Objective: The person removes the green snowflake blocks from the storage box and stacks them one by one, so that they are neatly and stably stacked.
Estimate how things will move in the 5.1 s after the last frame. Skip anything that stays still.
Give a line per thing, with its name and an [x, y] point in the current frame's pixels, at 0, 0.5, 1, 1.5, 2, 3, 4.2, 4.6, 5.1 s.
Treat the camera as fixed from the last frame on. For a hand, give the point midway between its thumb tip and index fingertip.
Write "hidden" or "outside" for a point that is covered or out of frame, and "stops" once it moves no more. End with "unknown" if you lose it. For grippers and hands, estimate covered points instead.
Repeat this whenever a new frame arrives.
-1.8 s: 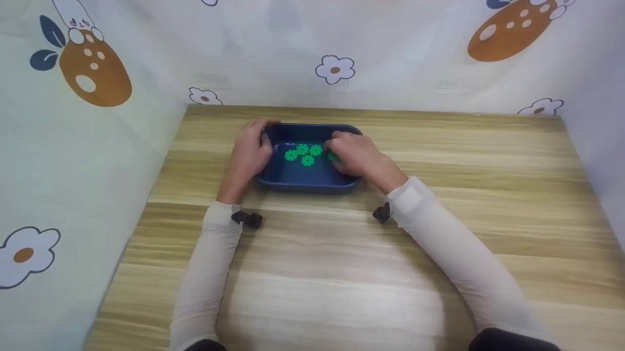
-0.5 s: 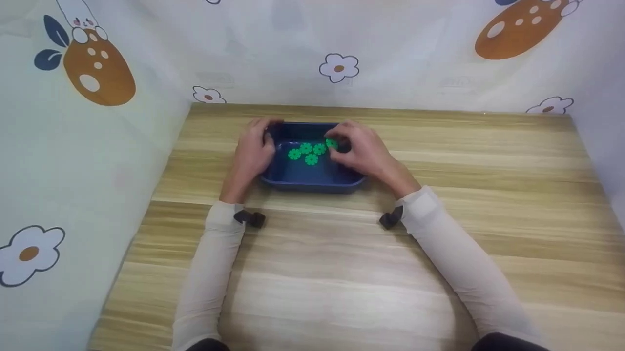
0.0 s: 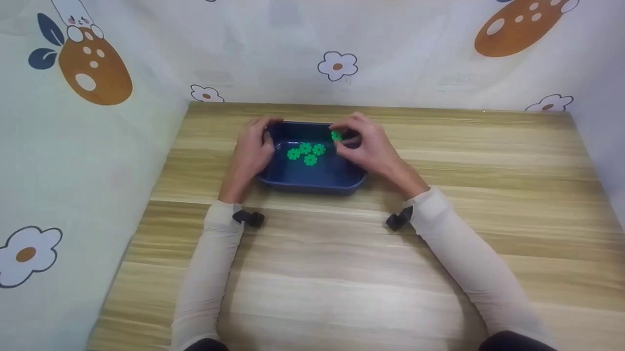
green snowflake block: [336, 137] [346, 142] [359, 145] [373, 142] [386, 147] [385, 160] stops
right hand: [330, 139] [339, 146] [352, 150] [367, 148] [380, 154] [379, 166] stops

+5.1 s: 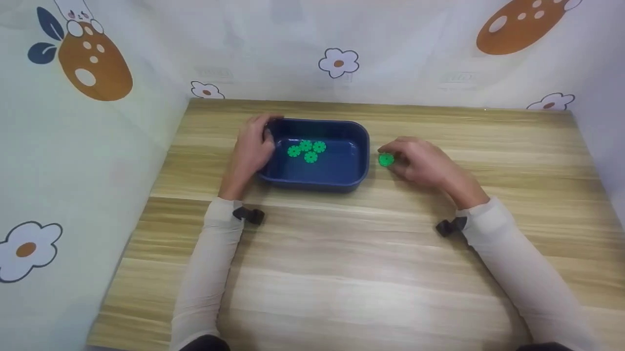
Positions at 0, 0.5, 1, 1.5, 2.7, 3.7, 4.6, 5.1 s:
green snowflake block: [311, 157] [311, 157] [311, 157] [311, 157] [312, 160] [315, 159] [313, 140] [323, 134]
right hand: [381, 163] [375, 143] [345, 141] [318, 152] [308, 165] [312, 162] [305, 144] [318, 138]

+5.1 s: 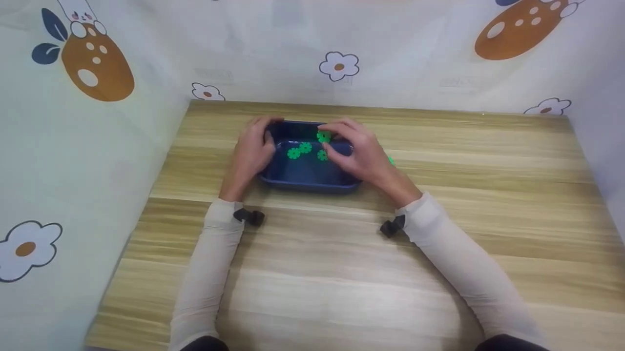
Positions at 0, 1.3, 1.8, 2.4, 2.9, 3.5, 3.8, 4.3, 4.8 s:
green snowflake block: [323, 137] [373, 144] [384, 155] [386, 159] stops
right hand: [318, 141] [369, 149] [379, 159] [381, 165] [385, 165] [384, 164] [385, 164] [378, 152] [355, 146]

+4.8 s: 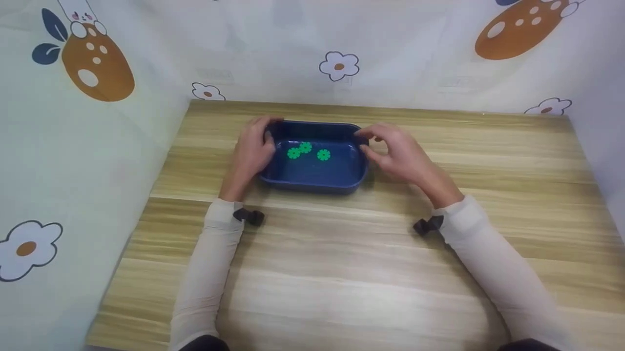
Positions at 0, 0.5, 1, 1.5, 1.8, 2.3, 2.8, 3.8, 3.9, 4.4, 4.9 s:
green snowflake block: [323, 155] [323, 155] [323, 155] [323, 155] [322, 157] [322, 160] [325, 162] [322, 146] [324, 145] [331, 151] [345, 153]
right hand: [355, 146] [333, 150] [319, 153] [317, 161] [317, 164] [316, 165] [322, 168] [316, 149] [316, 148] [324, 155] [339, 158]

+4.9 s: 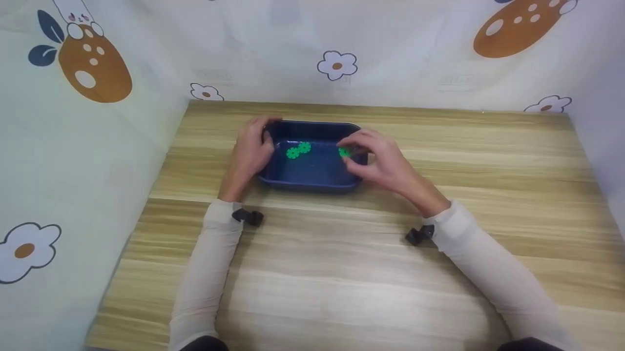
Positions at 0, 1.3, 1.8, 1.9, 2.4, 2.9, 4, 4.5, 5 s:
green snowflake block: [344, 152] [387, 155] stops
right hand: [337, 157] [381, 162] [381, 164] [380, 164] [377, 166] [376, 166] [362, 138] [325, 144] [304, 155]

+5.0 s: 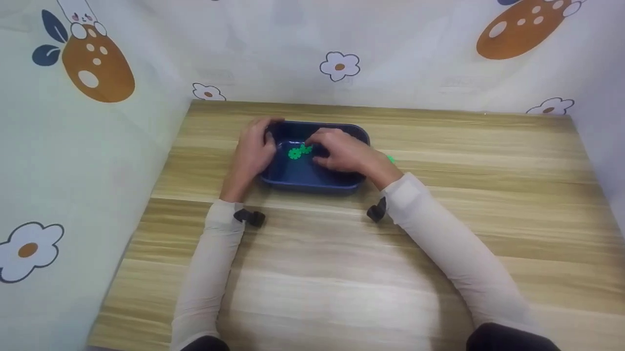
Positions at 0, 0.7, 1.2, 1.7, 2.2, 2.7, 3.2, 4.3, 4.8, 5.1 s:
green snowflake block: [306, 148] [312, 155] [321, 160] [326, 160] [319, 151] [329, 138] [357, 147] [388, 157] stops
right hand: [306, 155] [303, 157] [315, 164] [319, 165] [311, 155] [321, 141] [350, 150] [381, 164] stops

